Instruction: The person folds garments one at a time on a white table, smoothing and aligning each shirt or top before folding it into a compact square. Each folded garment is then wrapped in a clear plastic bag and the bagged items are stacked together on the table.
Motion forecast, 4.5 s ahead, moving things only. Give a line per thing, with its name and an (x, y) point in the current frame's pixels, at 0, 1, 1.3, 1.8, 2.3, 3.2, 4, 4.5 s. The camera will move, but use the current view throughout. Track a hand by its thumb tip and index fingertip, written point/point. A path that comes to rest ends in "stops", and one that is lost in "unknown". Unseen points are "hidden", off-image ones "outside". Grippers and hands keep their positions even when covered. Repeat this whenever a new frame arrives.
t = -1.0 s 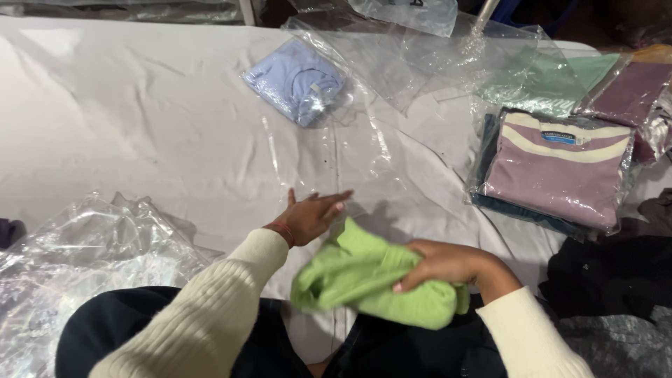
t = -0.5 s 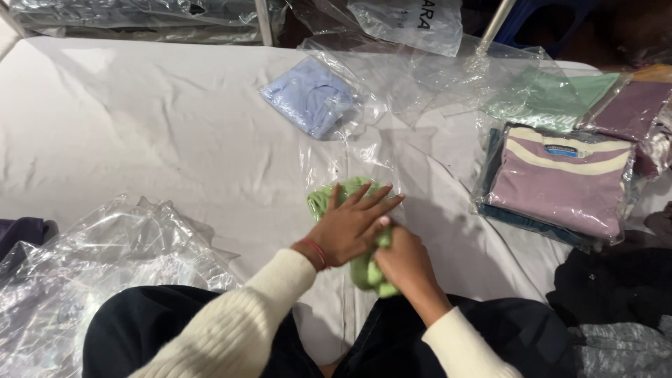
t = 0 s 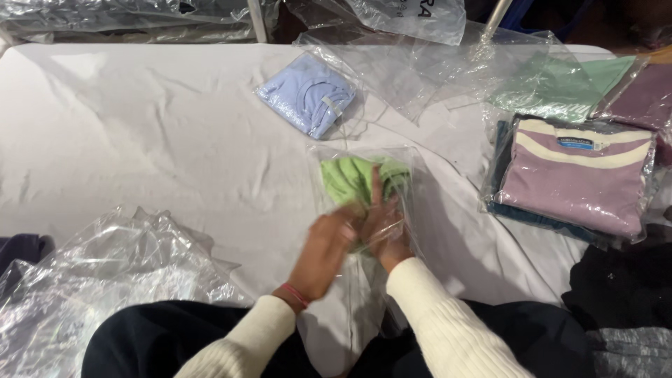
lime green top: (362, 194) (369, 213) (372, 224) (367, 212) (378, 204) (371, 195) (366, 206) (371, 205)
clear plastic bag: (363, 210) (371, 219) (375, 228) (371, 228) (379, 223) (372, 213) (366, 209) (370, 206)
left hand: (350, 233)/(358, 216) (320, 212)/(333, 224) (317, 215)/(331, 227) (311, 215)/(325, 227) (317, 215)/(327, 217) (322, 276)/(337, 251) (308, 232)/(343, 209) (318, 164)/(300, 163)
right hand: (348, 213)/(373, 183) (365, 187)/(383, 169) (361, 213)/(389, 193) (326, 246)/(336, 201) (348, 241)/(408, 213) (442, 271)/(420, 245) (421, 215)/(426, 231) (407, 176)/(419, 167)

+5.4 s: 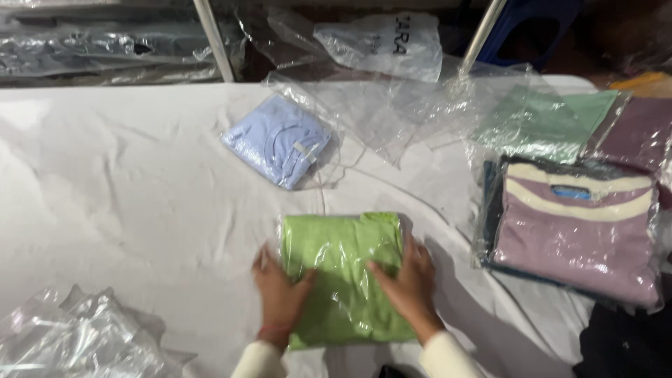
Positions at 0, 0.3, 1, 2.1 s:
lime green top: (344, 277) (365, 222) (356, 209) (356, 209)
clear plastic bag: (344, 277) (365, 222) (356, 209) (356, 209)
bagged mauve top with cream trim: (575, 231) (575, 231) (566, 231) (371, 207)
left hand: (315, 271)/(280, 239) (326, 221)/(299, 195) (495, 199)/(473, 188) (401, 192)/(398, 170)
right hand: (372, 267)/(399, 234) (407, 222)/(423, 189) (602, 213)/(641, 198) (505, 187)/(529, 178)

